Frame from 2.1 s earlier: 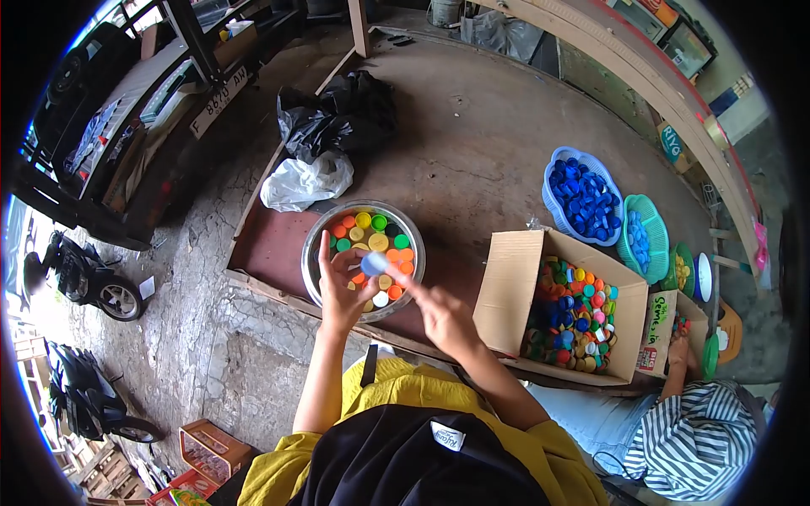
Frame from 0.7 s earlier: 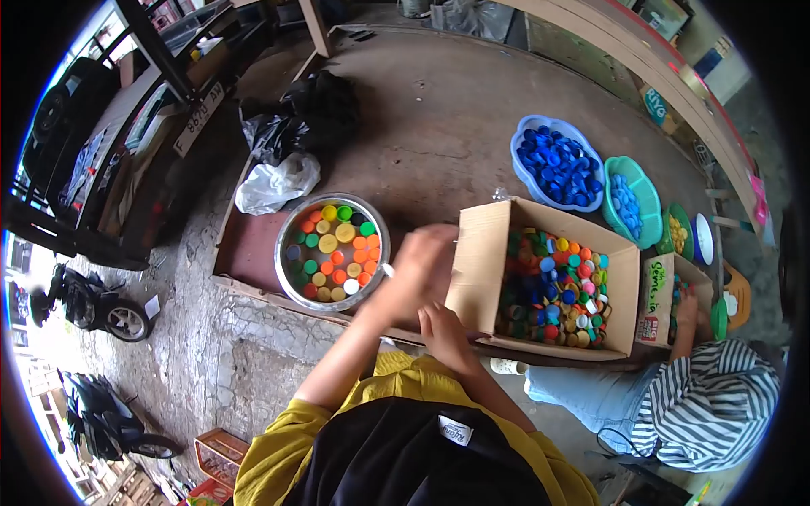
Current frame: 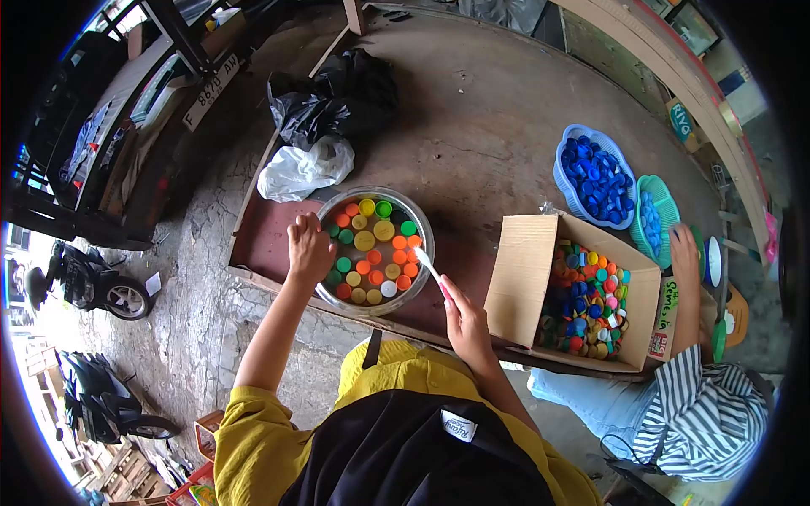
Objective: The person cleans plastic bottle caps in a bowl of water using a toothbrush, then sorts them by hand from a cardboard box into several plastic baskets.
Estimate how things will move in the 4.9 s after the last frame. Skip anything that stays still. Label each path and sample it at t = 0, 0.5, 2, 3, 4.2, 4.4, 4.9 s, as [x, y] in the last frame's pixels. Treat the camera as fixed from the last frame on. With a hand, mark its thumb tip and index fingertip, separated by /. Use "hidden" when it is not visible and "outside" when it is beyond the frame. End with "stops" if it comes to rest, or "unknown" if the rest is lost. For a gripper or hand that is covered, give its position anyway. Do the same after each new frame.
pink and white toothbrush: [434, 273] [438, 269] [404, 275] [412, 266] [433, 273] [431, 278] [436, 243]
blue bottle cap with pale rim: [353, 253] [355, 245] [381, 263] [389, 257] [379, 286] [373, 289] [365, 264]
left hand: [333, 249]/[322, 242] [346, 241]/[352, 246] [364, 258]/[377, 255] [375, 254]/[381, 252] [390, 295]/[330, 231] [386, 299]/[324, 234] [378, 277]/[336, 231]
right hand: [448, 303]/[445, 277] [449, 300]/[449, 274] [436, 306]/[418, 278] [435, 297]/[423, 269] [451, 313]/[448, 281] [450, 321]/[447, 289] [451, 290]/[450, 256]

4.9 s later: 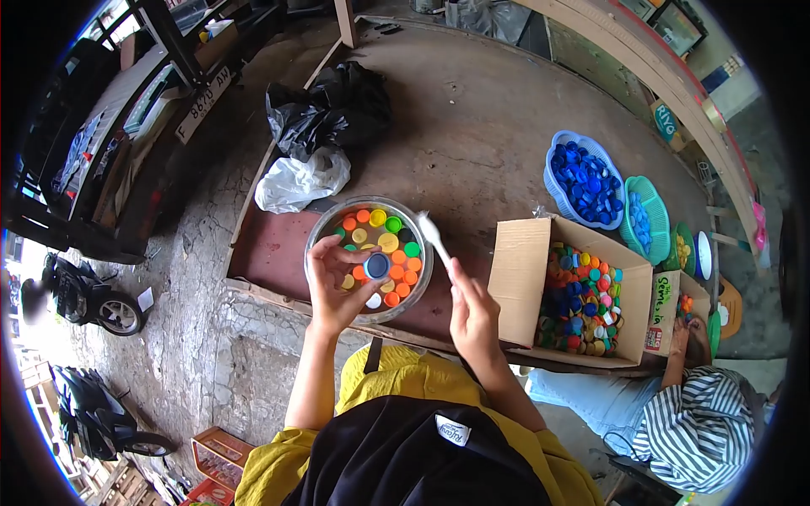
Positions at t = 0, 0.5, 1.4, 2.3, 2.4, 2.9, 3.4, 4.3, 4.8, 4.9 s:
pink and white toothbrush: [439, 247] [427, 243] [421, 249] [396, 293] [392, 287] [395, 287] [402, 301] [400, 285] [429, 300] [428, 300]
blue bottle cap with pale rim: [377, 266] [355, 251] [351, 259] [323, 258] [325, 256] [323, 251] [309, 254] [314, 257] stops
left hand: [383, 282]/[341, 237] [363, 267]/[324, 228] [356, 273]/[320, 238] [330, 271]/[314, 237] [332, 267]/[316, 235] [330, 262]/[314, 230] [315, 266]/[298, 235] unknown
right hand: [454, 292]/[454, 258] [433, 280]/[434, 250] [429, 285]/[426, 255] [418, 306]/[411, 293] [415, 304]/[407, 291] [420, 303]/[411, 290] [424, 316]/[421, 304] [423, 302]/[421, 291] [452, 317]/[453, 308] [451, 318]/[452, 308]

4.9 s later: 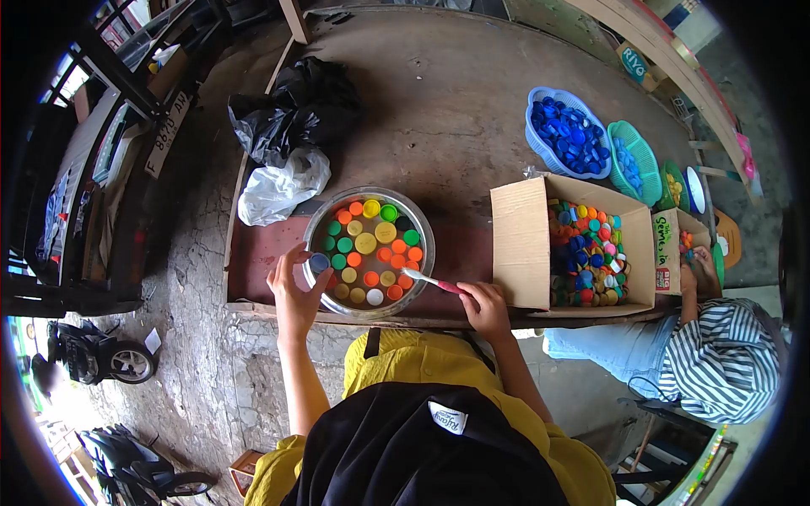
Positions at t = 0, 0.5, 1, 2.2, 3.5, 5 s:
blue bottle cap with pale rim: [318, 263] [326, 260] [344, 249] [665, 185] hidden hidden
left hand: [326, 273]/[305, 245] [336, 272]/[315, 244] [347, 255]/[337, 222] [607, 268]/[609, 251] [585, 243]/[588, 232] [601, 229]/[601, 222]
right hand: [463, 296]/[462, 285] [457, 298]/[456, 281] [489, 297]/[494, 273] [661, 184]/[676, 175] [626, 247]/[623, 234] [611, 219]/[595, 226]

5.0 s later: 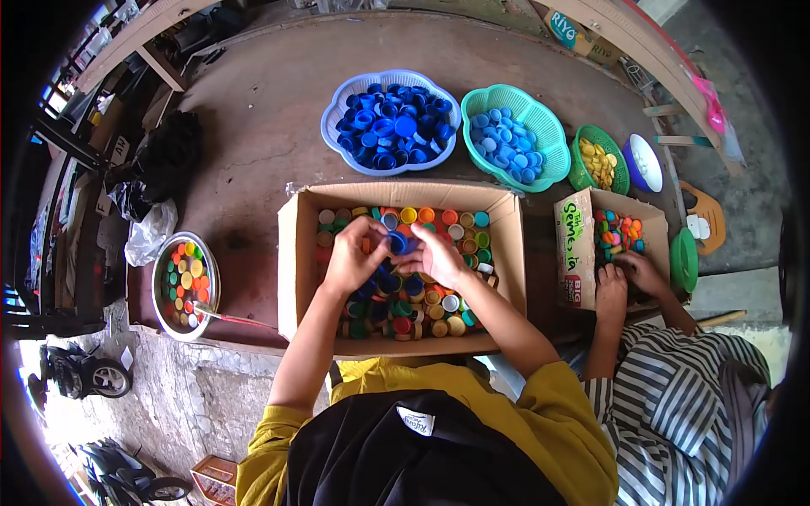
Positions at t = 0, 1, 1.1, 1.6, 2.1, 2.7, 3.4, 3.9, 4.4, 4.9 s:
large dark blue bottle cap: [397, 242] [405, 126] stops
light blue bottle cap with white rim: [390, 220] [390, 220] [390, 220] [390, 220] [390, 220] [387, 223] [509, 154] hidden hidden hidden
light blue bottle cap: [372, 229] [372, 229] [372, 229] [372, 229] [372, 229] [372, 229] [374, 229] [385, 227] [506, 156] hidden
left hand: [386, 241]/[383, 232] [372, 268]/[374, 252] [369, 259]/[371, 244] [376, 274]/[374, 265] [366, 278]/[354, 264] [353, 261]/[346, 251] [368, 230]/[363, 221] [377, 225]/[371, 222] [364, 298]/[363, 283] [368, 266]/[360, 255]
right hand: [415, 224]/[400, 236] [402, 151]/[416, 148] [400, 147]/[417, 143] [417, 295]/[418, 286] [413, 219]/[415, 209] [382, 228]/[387, 224] [503, 157]/[504, 155] [388, 239]/[386, 203] [496, 161]/[504, 147] [378, 261]/[373, 246]

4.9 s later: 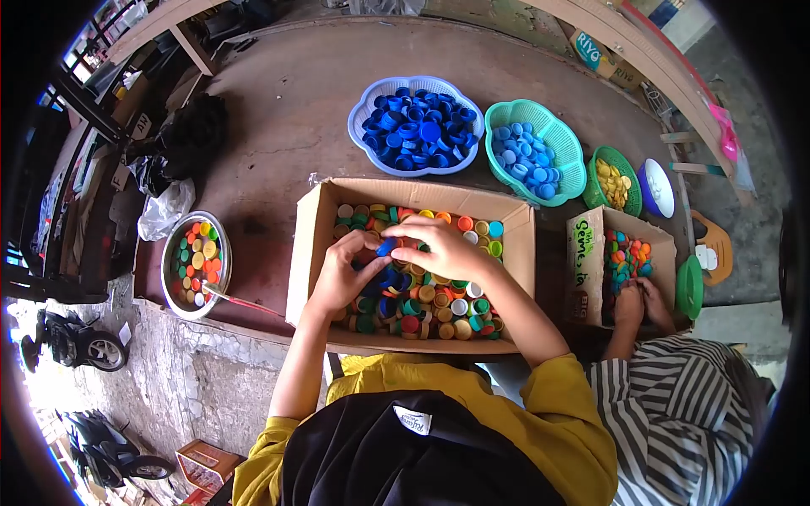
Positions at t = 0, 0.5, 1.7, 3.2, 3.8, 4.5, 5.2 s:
dark blue bottle cap: [386, 248] [426, 141] hidden hidden hidden hidden hidden
dark blue bottle cap: hidden hidden [398, 241] [421, 128] hidden hidden hidden
left hand: [384, 260]/[378, 248] [374, 273]/[375, 249] [371, 253]/[370, 234] [376, 268]/[377, 253] [377, 277]/[380, 254] [372, 249]/[368, 253] [381, 276]/[379, 265]
right hand: [395, 255]/[392, 240] [420, 155]/[432, 139] [410, 249]/[405, 240] [411, 134]/[415, 123] [411, 286]/[403, 277] [411, 163]/[418, 119] [396, 218]/[395, 207]

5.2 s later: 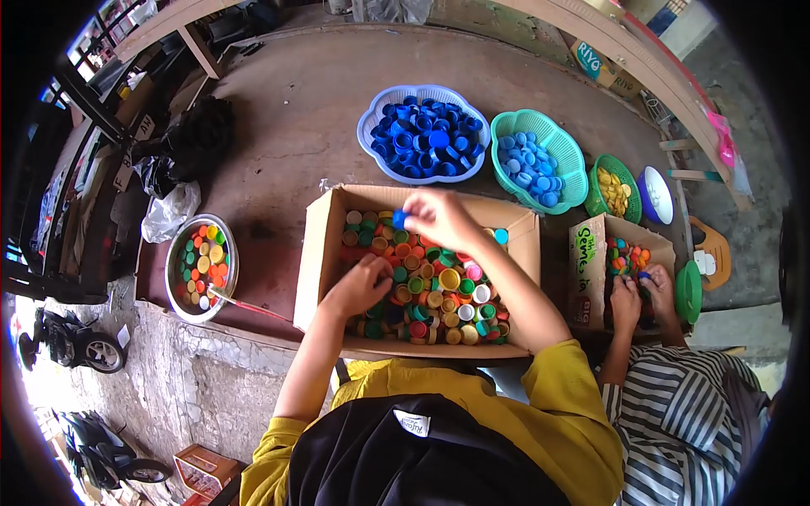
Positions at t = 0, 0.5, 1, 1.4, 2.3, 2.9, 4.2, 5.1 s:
dark blue bottle cap: hidden hidden [399, 306] [422, 246] hidden hidden hidden hidden
dark blue bottle cap: hidden hidden hidden hidden hidden hidden [361, 263] [426, 282]
left hand: [391, 282]/[389, 271] [381, 293]/[386, 271] [383, 288]/[380, 271] [395, 272]/[385, 263] [382, 247]/[369, 234] [357, 263]/[370, 251] [331, 288]/[325, 273] [411, 136]/[409, 130]
right hand: [406, 225]/[406, 214] [408, 214]/[404, 208] [399, 321]/[390, 301] [420, 249]/[408, 241] [414, 131]/[425, 102] [408, 181]/[399, 157] [368, 273]/[363, 260] [424, 292]/[432, 271]

